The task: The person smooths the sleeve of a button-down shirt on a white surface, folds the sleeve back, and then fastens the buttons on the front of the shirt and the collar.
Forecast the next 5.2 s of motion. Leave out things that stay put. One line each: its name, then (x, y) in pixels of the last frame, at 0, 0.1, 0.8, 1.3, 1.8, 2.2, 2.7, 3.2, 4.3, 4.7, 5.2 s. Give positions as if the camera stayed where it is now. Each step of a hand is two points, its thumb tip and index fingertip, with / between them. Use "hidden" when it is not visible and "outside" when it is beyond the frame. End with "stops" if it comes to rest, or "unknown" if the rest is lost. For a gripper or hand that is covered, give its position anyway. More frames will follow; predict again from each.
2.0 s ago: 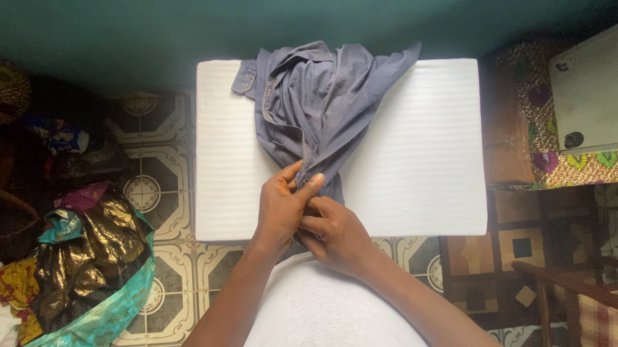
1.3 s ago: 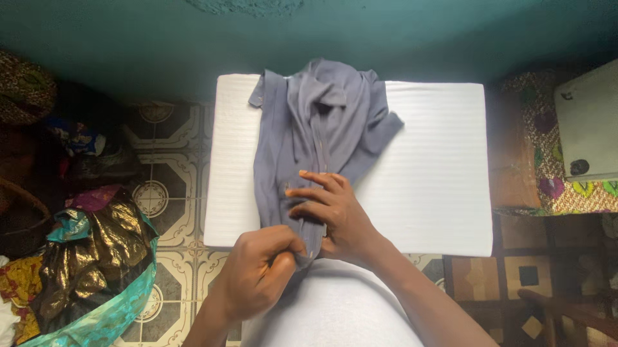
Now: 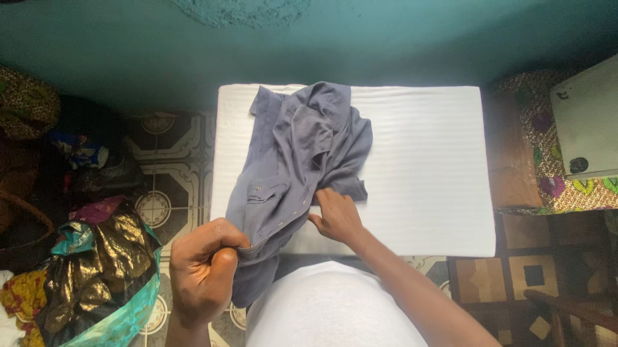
blue-gray button-down shirt: (299, 169) (299, 170) (305, 158) (304, 173) (313, 183) (316, 175) (317, 163) (322, 182) (319, 183) stops
left hand: (228, 253)/(243, 255) (230, 243)/(246, 245) (273, 216)/(279, 213) (251, 250)/(262, 260) (193, 240)/(210, 241) (224, 165)/(233, 153) (282, 195)/(279, 188) (250, 186)/(247, 182) (192, 180)/(188, 181) (203, 198)/(198, 198) (231, 226)/(217, 215)
right hand: (319, 221)/(316, 200) (305, 217)/(316, 188) (297, 228)/(285, 204) (345, 195)/(347, 191) (443, 178)/(451, 178) (436, 180)/(457, 170) (289, 197)/(292, 185) (331, 228)/(328, 225) (477, 179)/(474, 174) (440, 168)/(443, 158) (394, 170)/(385, 162)

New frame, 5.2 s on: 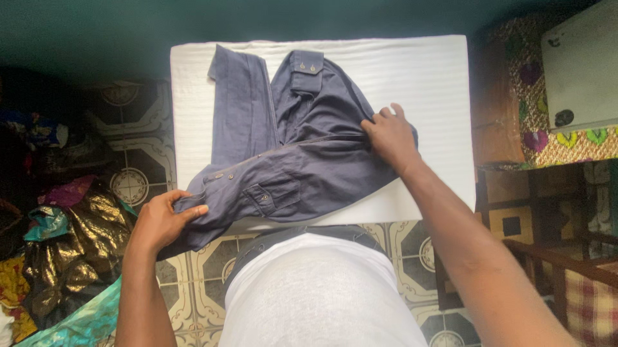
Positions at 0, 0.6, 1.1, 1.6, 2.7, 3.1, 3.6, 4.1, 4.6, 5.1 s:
blue-gray button-down shirt: (299, 159) (295, 151) (298, 123) (283, 129) (267, 131) (271, 134) (273, 128) (277, 127) (274, 130) (285, 132)
left hand: (206, 208)/(190, 198) (201, 85)/(193, 82) (302, 142)/(290, 151) (318, 187)/(315, 200) (283, 197)/(269, 186) (280, 202)/(274, 190) (283, 189)/(277, 191) (312, 148)/(308, 158) (299, 138)/(303, 150) (288, 141)/(290, 148)
right hand: (377, 135)/(367, 126) (439, 189)/(445, 192) (353, 189)/(358, 183) (336, 200)/(333, 200) (281, 175)/(291, 160) (314, 165)/(314, 162) (307, 186)/(314, 183) (300, 190)/(309, 183) (320, 228)/(325, 219) (319, 232)/(323, 230)

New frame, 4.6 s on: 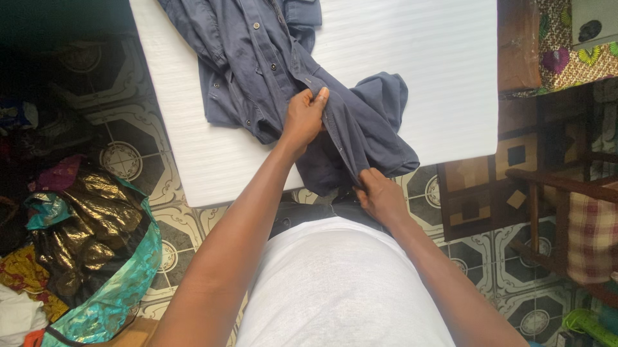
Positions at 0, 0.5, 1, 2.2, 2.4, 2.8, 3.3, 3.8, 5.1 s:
blue-gray button-down shirt: (295, 82) (305, 84) (307, 87) (283, 62) (283, 69) (281, 89) stops
left hand: (326, 90)/(330, 103) (312, 94)/(315, 103) (325, 122)/(321, 130) (295, 101)/(291, 103) (292, 110)/(289, 111) (297, 123)/(296, 124) (300, 125)/(302, 122) (296, 123)/(297, 121) (298, 124)/(303, 119)
right hand: (356, 189)/(361, 178) (351, 191)/(355, 189) (334, 146)/(339, 143) (301, 102)/(302, 98) (301, 110)/(303, 105) (306, 131)/(305, 128) (316, 127)/(309, 124) (310, 134)/(306, 126) (307, 131)/(308, 124)

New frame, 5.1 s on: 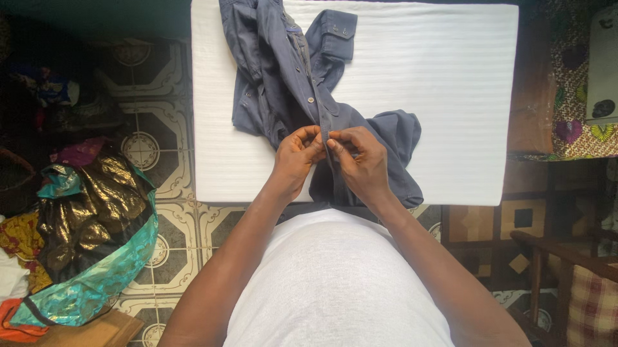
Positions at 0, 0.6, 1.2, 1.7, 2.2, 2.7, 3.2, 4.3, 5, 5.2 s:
left hand: (322, 135)/(327, 132) (324, 133)/(326, 131) (318, 132)/(324, 134) (322, 134)/(325, 134) (324, 137)/(319, 132) (317, 130)/(307, 129) (328, 155)/(318, 162) (314, 148)/(314, 143) (320, 150)/(315, 149) (320, 150)/(316, 151)
right hand: (330, 141)/(332, 135) (330, 140)/(331, 134) (329, 143)/(331, 133) (328, 141)/(331, 137) (330, 141)/(331, 139) (322, 161)/(330, 134) (328, 192)/(336, 174) (332, 152)/(334, 150) (333, 149)/(340, 146) (326, 155)/(330, 150)

